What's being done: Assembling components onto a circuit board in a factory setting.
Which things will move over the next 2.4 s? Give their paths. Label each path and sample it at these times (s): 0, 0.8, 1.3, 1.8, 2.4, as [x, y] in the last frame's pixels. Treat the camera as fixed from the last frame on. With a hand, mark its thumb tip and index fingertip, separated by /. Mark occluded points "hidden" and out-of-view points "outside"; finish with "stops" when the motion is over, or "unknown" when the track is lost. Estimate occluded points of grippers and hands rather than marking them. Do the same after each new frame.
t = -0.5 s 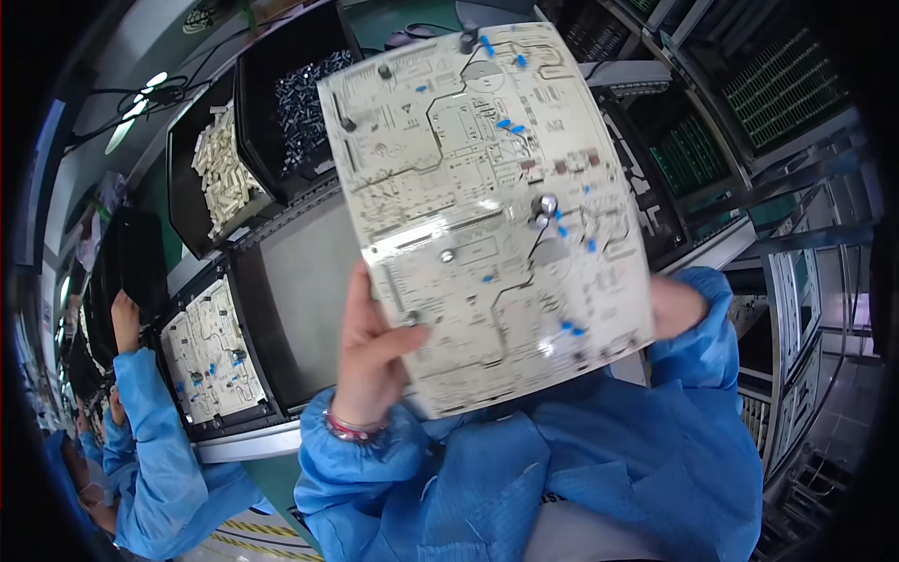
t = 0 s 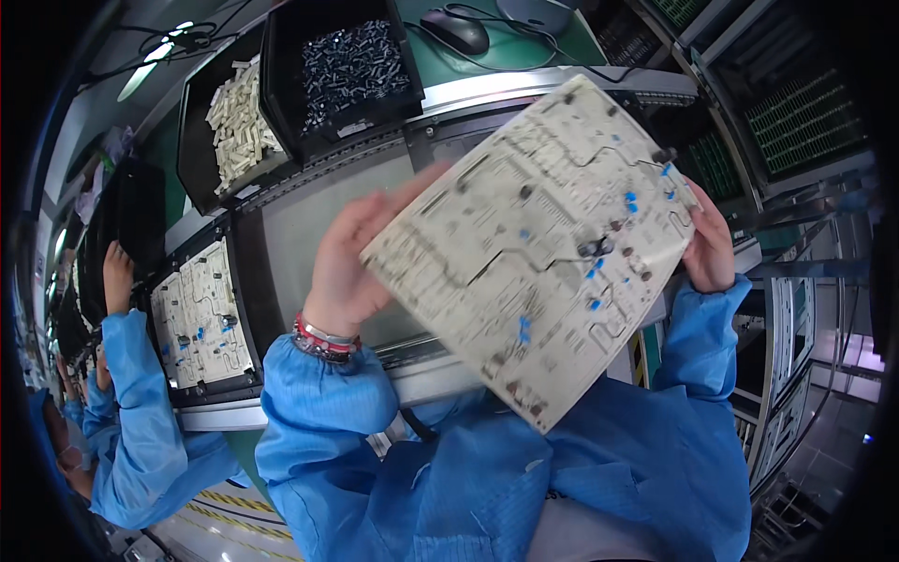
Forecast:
white circuit board panel: [545, 239] [558, 194] [532, 200] stops
left hand: [372, 198]/[433, 170] [332, 217]/[350, 171] [456, 310]/[479, 272] [446, 324]/[469, 277] [418, 303]/[452, 274]
right hand: [695, 206]/[676, 175] [683, 235]/[687, 207] [650, 250]/[646, 218] [599, 293]/[580, 272] [656, 247]/[645, 227]

